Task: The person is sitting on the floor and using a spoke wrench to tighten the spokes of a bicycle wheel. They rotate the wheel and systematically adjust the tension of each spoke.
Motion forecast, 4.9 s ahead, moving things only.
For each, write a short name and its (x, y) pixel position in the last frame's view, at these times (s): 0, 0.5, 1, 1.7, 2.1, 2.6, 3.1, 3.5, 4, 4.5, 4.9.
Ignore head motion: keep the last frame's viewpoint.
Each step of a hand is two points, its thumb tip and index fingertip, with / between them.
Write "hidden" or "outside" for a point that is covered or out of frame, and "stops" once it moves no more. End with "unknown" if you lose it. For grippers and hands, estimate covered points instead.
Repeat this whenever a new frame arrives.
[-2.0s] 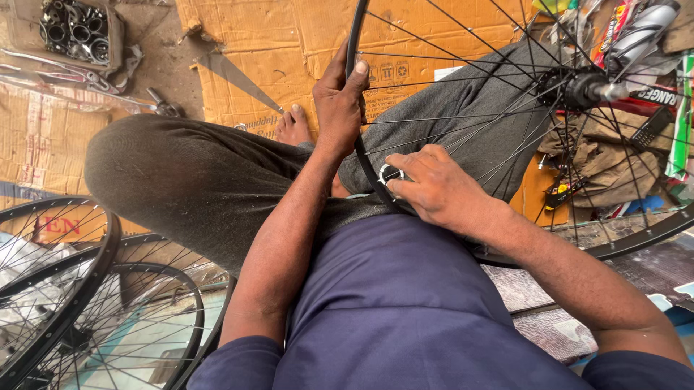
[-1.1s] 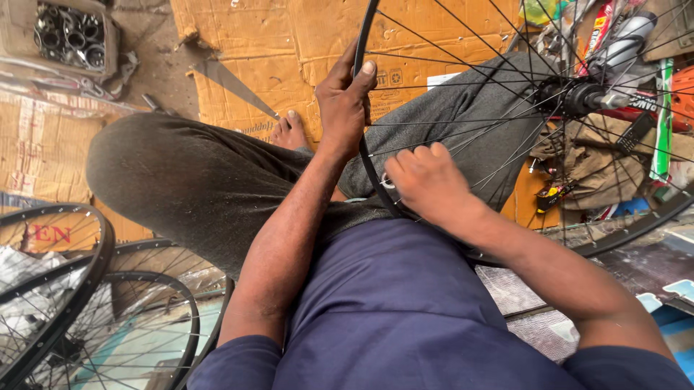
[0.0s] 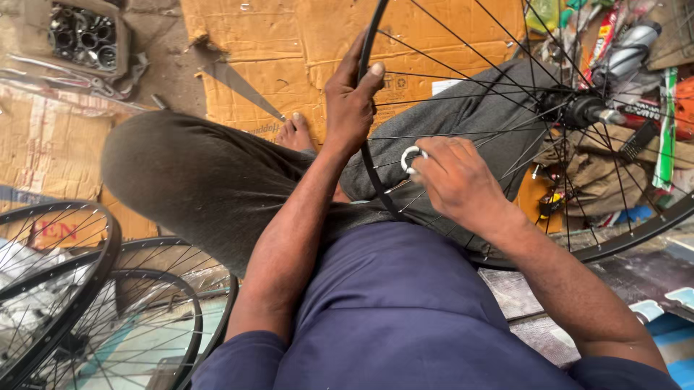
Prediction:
round silver spoke wrench: (413, 160) (391, 170) (395, 183) (391, 184) (392, 184) (408, 195) (399, 182) (406, 178) (398, 174) (395, 178) (389, 177)
left hand: (378, 71)/(363, 34) (374, 76)/(358, 42) (374, 67)/(357, 37) (371, 72)/(356, 40) (378, 69)/(358, 36) (379, 75)/(364, 46) (387, 75)/(370, 42) (401, 56)/(385, 15) (395, 52)/(382, 16) (394, 54)/(381, 18) (386, 55)/(365, 11)
right hand: (421, 176)/(421, 167) (397, 184)/(393, 173) (404, 190)/(408, 178) (403, 206)/(394, 178) (401, 203)/(402, 188) (417, 206)/(409, 196) (409, 201)/(402, 188) (419, 192)/(406, 163) (411, 183)/(402, 165) (407, 180)/(404, 169) (394, 197)/(389, 178)

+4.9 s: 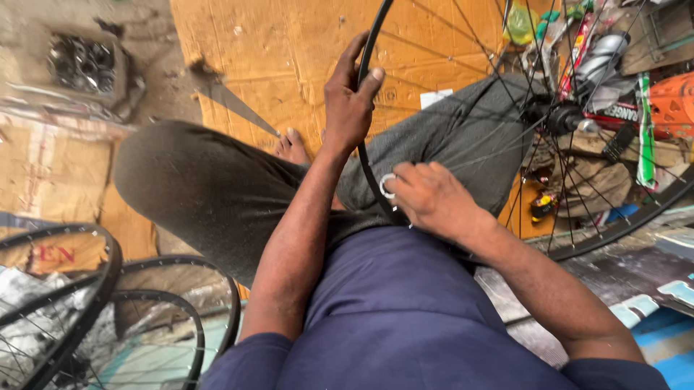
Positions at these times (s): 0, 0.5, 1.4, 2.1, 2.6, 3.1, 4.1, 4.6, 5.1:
black spoked bicycle wheel: (551, 115) (548, 113) (521, 97) (522, 94) (522, 93) (523, 95) (521, 93) (514, 92) (513, 90)
round silver spoke wrench: (389, 185) (403, 162) (374, 183) (368, 180) (373, 180) (369, 181) (374, 181) (375, 174) (370, 179)
left hand: (381, 71)/(361, 33) (376, 76)/(361, 42) (355, 78)/(340, 52) (347, 78)/(334, 65) (347, 78)/(334, 65) (348, 78)/(335, 65) (353, 72)/(338, 59) (349, 75)/(331, 36) (348, 75)/(329, 37)
right hand: (395, 203)/(390, 186) (421, 176)/(410, 166) (389, 198)/(374, 175) (380, 178)/(374, 173) (387, 186)/(383, 175) (375, 177)/(372, 169) (377, 187)/(370, 174) (389, 181)/(377, 173) (380, 170)/(377, 168)

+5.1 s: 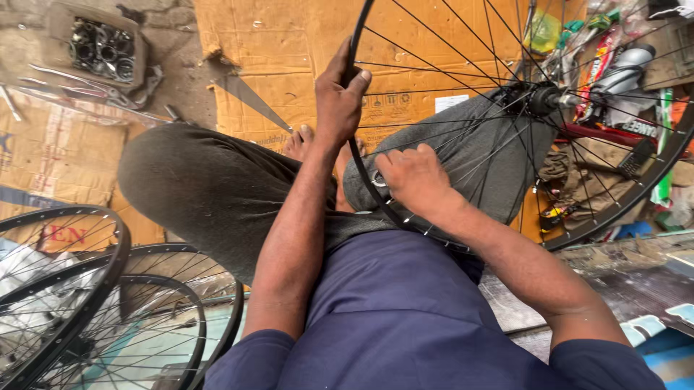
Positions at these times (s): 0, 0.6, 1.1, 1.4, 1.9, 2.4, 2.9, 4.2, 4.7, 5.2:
black spoked bicycle wheel: (531, 99) (533, 101) (532, 101) (517, 95) (520, 91) (520, 92) stops
round silver spoke wrench: (380, 179) (384, 180) (379, 182) (387, 200) (379, 180) (381, 184) stops
left hand: (365, 74)/(349, 35) (365, 79)/(350, 39) (367, 75)/(349, 35) (360, 60)/(337, 25) (359, 67)/(343, 28) stops
right hand: (390, 171)/(387, 168) (393, 189)/(391, 172) (391, 182)/(385, 173) (395, 210)/(394, 206) (380, 182)/(377, 172) (393, 200)/(391, 189) (393, 185)/(380, 167) (383, 187)/(374, 170) (378, 186)/(375, 170) (387, 190)/(384, 173)

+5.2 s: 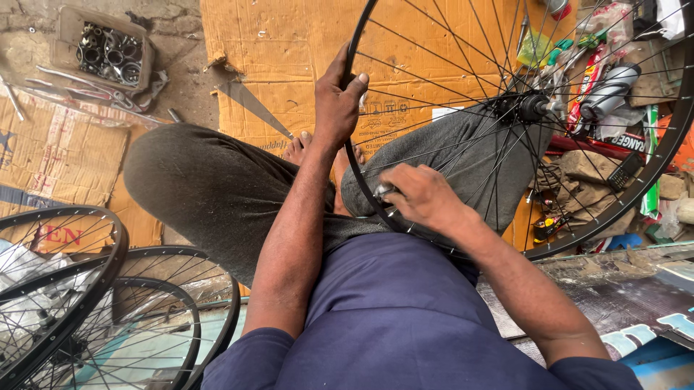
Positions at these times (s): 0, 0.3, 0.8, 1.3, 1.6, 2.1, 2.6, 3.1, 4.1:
round silver spoke wrench: (384, 192) (382, 194) (400, 162) (379, 187) (382, 190) (381, 191) (380, 190) (381, 188) (383, 193)
right hand: (387, 198)/(384, 181) (388, 202)/(384, 186) (403, 177)/(403, 167) (386, 201)/(381, 187) (382, 196)/(382, 178) (393, 184)/(385, 174) (390, 188)/(380, 176) (386, 206)/(382, 190) (391, 201)/(379, 179)

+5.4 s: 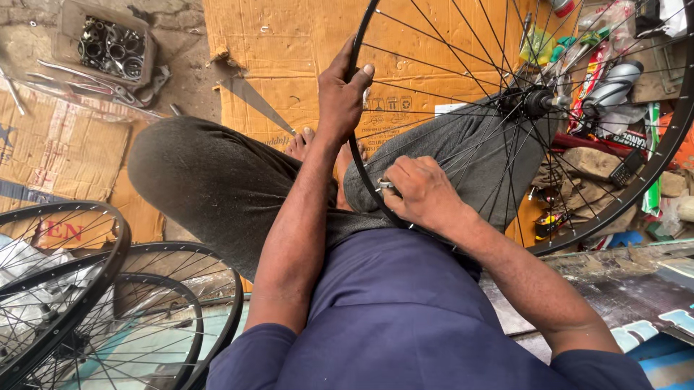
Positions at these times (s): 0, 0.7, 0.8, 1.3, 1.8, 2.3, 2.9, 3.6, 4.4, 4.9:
black spoked bicycle wheel: (527, 103) (525, 102) (526, 103) (509, 68) (494, 67) (506, 87) (535, 98) (556, 112) (550, 109) (546, 101)
round silver spoke wrench: (385, 186) (385, 187) (387, 186) (396, 185) (390, 178) (388, 183) (389, 182) (394, 190) (402, 193) (396, 177)
left hand: (369, 71)/(355, 37) (370, 74)/(355, 41) (371, 73)/(354, 40) (349, 74)/(330, 50) (344, 72)/(325, 46) (362, 70)/(344, 48) (377, 73)/(352, 37) (383, 74)/(368, 28) (394, 61)/(381, 21) (381, 66)/(367, 32)
right hand: (387, 190)/(391, 182) (385, 192)/(391, 181) (389, 191)/(393, 181) (396, 181)/(385, 174) (398, 177)/(384, 161) (402, 196)/(395, 187) (392, 186)/(384, 171) (400, 193)/(391, 183) (407, 190)/(398, 175) (408, 194)/(400, 174)

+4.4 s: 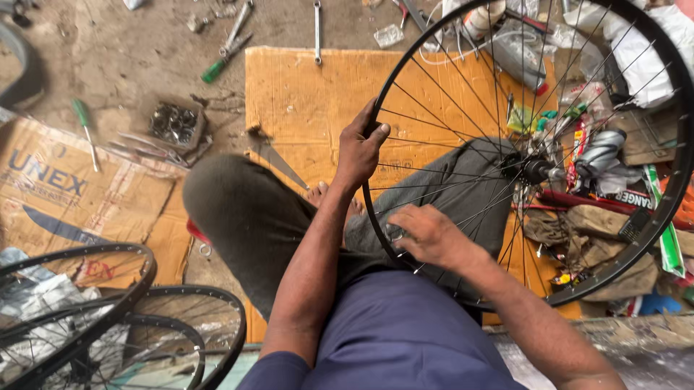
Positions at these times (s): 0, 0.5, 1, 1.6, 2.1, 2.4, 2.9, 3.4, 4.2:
round silver spoke wrench: (396, 241) (390, 226) (390, 228) (390, 230) (391, 226) (397, 219) (400, 220) (395, 230) (395, 227)
left hand: (387, 127)/(376, 97) (378, 131)/(366, 105) (376, 130)/(365, 101) (379, 129)/(367, 100) (382, 128)/(370, 97) (378, 130)/(365, 103) (382, 134)/(372, 106) (380, 132)/(372, 110) (384, 128)/(372, 99)

